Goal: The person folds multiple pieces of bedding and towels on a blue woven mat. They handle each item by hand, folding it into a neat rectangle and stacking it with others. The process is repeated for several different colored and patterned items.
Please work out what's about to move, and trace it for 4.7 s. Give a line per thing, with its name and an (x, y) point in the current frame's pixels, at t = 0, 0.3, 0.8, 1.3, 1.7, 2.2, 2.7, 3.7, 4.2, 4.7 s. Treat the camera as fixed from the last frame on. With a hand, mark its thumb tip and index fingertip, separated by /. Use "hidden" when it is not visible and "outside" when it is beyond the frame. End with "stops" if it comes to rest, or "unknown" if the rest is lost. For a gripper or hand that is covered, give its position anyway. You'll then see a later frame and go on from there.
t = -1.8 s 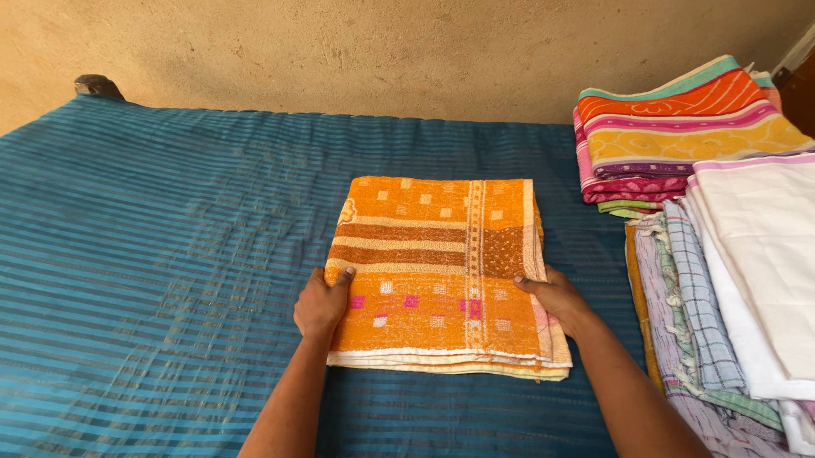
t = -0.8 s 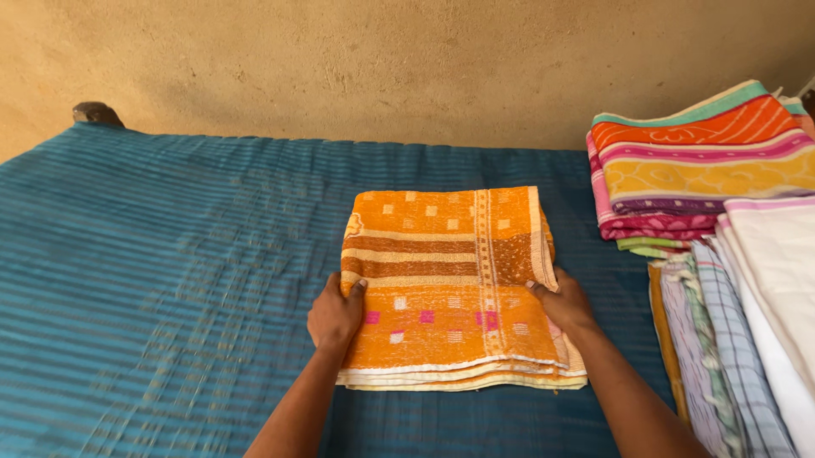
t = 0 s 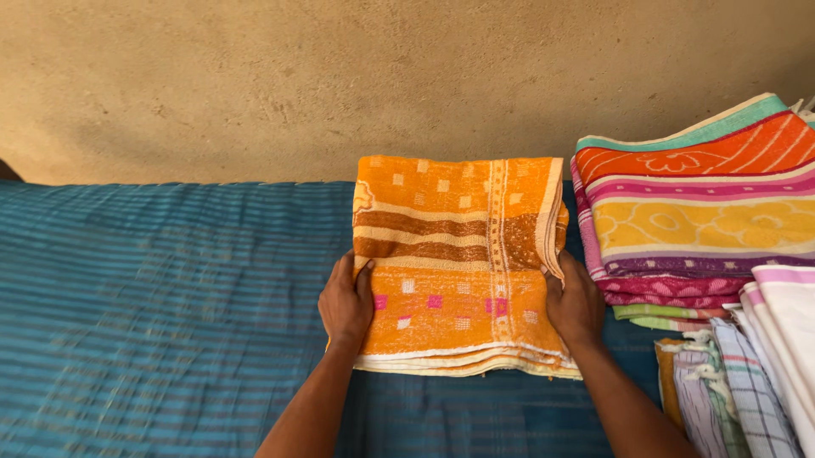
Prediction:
orange patterned towel: (461, 265) (460, 261) (455, 256) (442, 266) stops
yellow, orange and teal floral towel: (703, 197) (703, 197) (703, 197) (703, 197) (744, 204) (721, 224) (629, 248) (386, 316) (327, 296) (178, 214)
left hand: (368, 261)/(357, 250) (370, 255)/(359, 255) (368, 257)/(356, 253) (435, 275)/(431, 236) (615, 278)/(599, 260) (566, 231)/(591, 252) (549, 211)/(559, 196) (298, 325)/(310, 317) (242, 282)/(243, 230) (76, 229)/(75, 195)
right hand: (548, 270)/(560, 248) (543, 258)/(558, 245) (540, 250)/(559, 239) (591, 257)/(595, 234) (669, 275)/(666, 240) (651, 279)/(668, 246) (595, 331)/(603, 289) (465, 284)/(467, 292) (396, 286)/(395, 247) (277, 223)/(294, 204)

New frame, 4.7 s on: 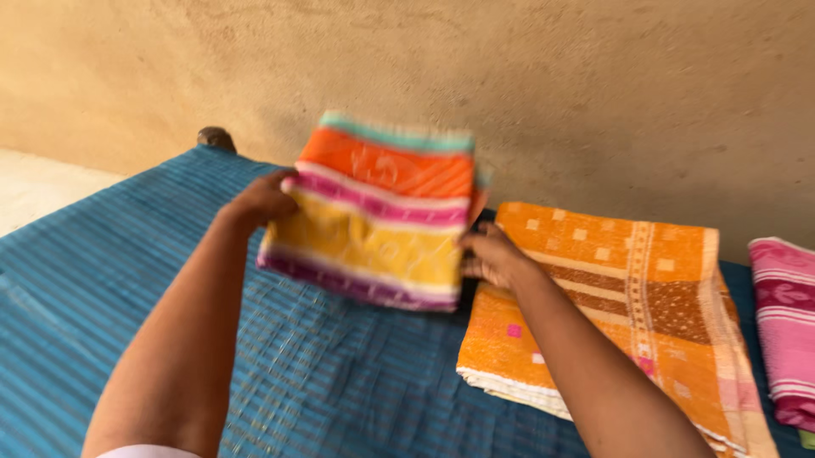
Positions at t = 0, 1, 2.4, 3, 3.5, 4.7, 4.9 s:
yellow, orange and teal floral towel: (376, 214) (381, 262) (376, 269) stops
pink floral towel: (787, 324) (787, 324) outside outside (729, 324) (806, 197) (690, 260)
left hand: (291, 209)/(293, 179) (439, 327)/(444, 311) (779, 372)/(759, 361) (738, 329)/(724, 329) (620, 308)/(639, 294) (617, 168)/(606, 120) (543, 235)/(539, 222)
right hand: (457, 241)/(468, 225) (525, 318)/(526, 316) outside outside (759, 311)/(783, 292) outside (805, 263)/(806, 254)

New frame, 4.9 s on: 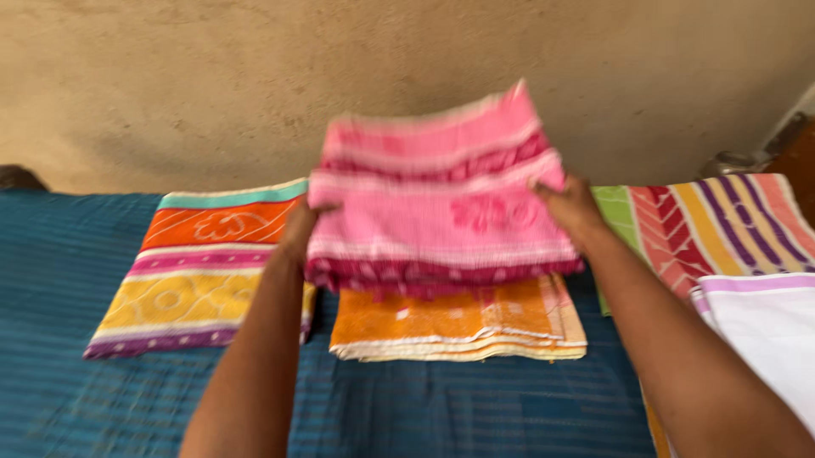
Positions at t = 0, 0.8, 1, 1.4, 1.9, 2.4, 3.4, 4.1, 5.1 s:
pink floral towel: (439, 197) (443, 259) (445, 271) (446, 259) (450, 265) (458, 264) (438, 249) stops
green, red and purple striped towel: (694, 232) (694, 232) (694, 232) (694, 232) (694, 232) (694, 232) (719, 229) (509, 198) (447, 275)
left hand: (344, 204)/(347, 194) (348, 269)/(362, 276) (350, 283)/(358, 286) (356, 234)/(335, 236) (379, 202)/(371, 212) (377, 209)/(352, 205) (512, 255)/(491, 228) (388, 183)/(435, 183) (371, 236)/(371, 216)
right hand: (530, 181)/(534, 175) (543, 241)/(560, 239) (542, 257)/(561, 256) (533, 236)/(536, 249) (511, 201)/(515, 193) (535, 213)/(539, 216) (652, 227)/(669, 219) (470, 183)/(468, 163) (479, 238)/(480, 219)

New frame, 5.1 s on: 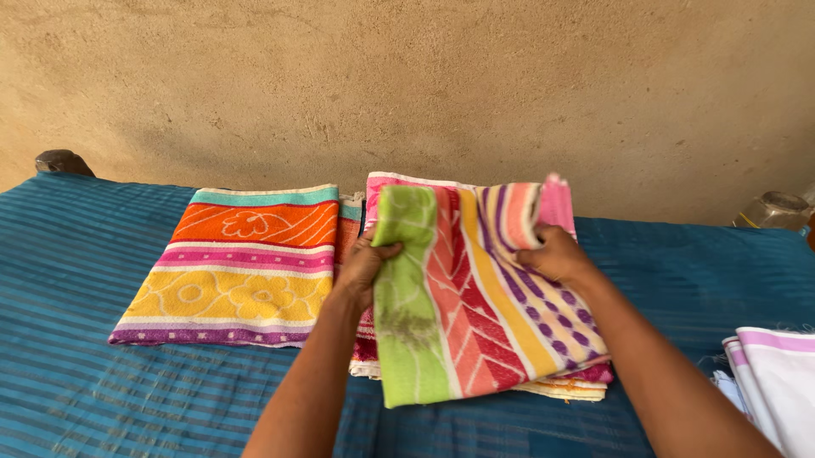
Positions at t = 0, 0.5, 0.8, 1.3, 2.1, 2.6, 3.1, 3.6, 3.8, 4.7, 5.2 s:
green, red and purple striped towel: (474, 293) (383, 259) (293, 253) (220, 222) (233, 241) (239, 242) stops
left hand: (399, 245)/(401, 224) (277, 224)/(281, 209) (180, 205)/(182, 186) (121, 166)/(92, 118) (271, 269)/(270, 258) (290, 273)/(250, 252) (290, 274)/(249, 253) (281, 272)/(245, 251) (281, 271)/(247, 249) (315, 352)/(290, 319) (512, 349)/(472, 307)
right hand: (512, 257)/(514, 237) (453, 207)/(455, 194) (364, 198)/(370, 189) (303, 202)/(313, 195) (291, 277)/(294, 261) (299, 286)/(300, 256) (297, 285)/(297, 257) (294, 287)/(296, 257) (293, 286)/(296, 256) (339, 371)/(348, 330) (561, 348)/(582, 308)

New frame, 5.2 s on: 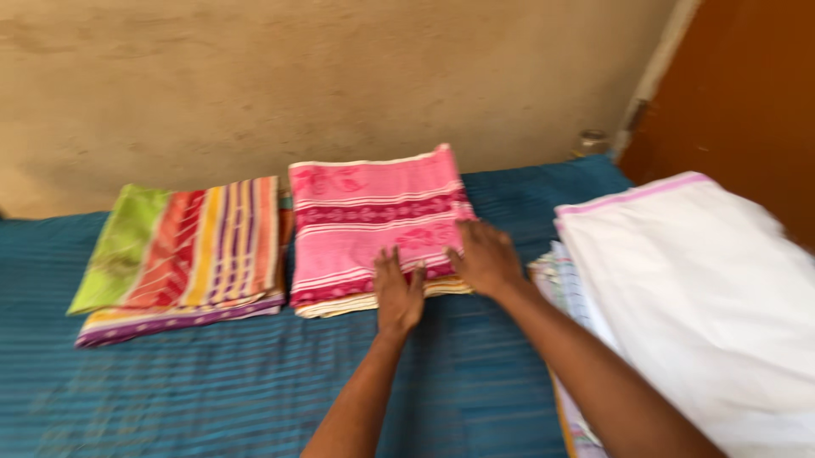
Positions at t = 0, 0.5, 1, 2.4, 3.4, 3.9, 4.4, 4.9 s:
stack of white and checked cloths: (688, 312) (688, 312) (695, 335) (673, 323) (574, 311) (569, 308) (575, 311) (564, 297)
left hand: (421, 263)/(391, 246) (524, 275)/(527, 295) (542, 287)/(547, 314) (587, 300)/(550, 245) (496, 306)/(465, 263) (493, 305)/(463, 270) (502, 301)/(460, 269) (487, 290)/(449, 252)
right hand: (449, 251)/(459, 224) (677, 245)/(725, 216) (709, 266)/(801, 250) (685, 279)/(744, 271) (590, 284)/(655, 278) (596, 282)/(652, 270) (593, 289)/(644, 258) (589, 268)/(636, 230)

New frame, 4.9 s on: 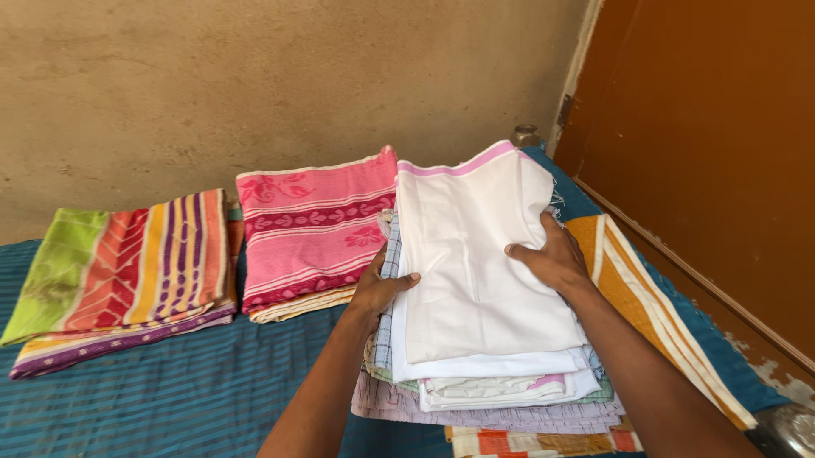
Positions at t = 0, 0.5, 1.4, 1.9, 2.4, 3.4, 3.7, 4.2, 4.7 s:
stack of white and checked cloths: (481, 277) (372, 253) (57, 206) (80, 234) (91, 230) stops
left hand: (420, 279)/(386, 248) (323, 257)/(293, 226) (18, 223)/outside (22, 245)/outside (92, 218)/(78, 199) (146, 238)/(139, 212) (113, 231)/(110, 216) (94, 245)/(81, 225) (132, 241)/(84, 226)
right hand: (508, 252)/(547, 214) (414, 217)/(453, 177) (135, 183)/(164, 156) (145, 205)/(164, 187) (159, 219)/(172, 173) (168, 236)/(164, 214) (130, 231)/(129, 217) (147, 248)/(157, 241) (145, 240)/(145, 210)

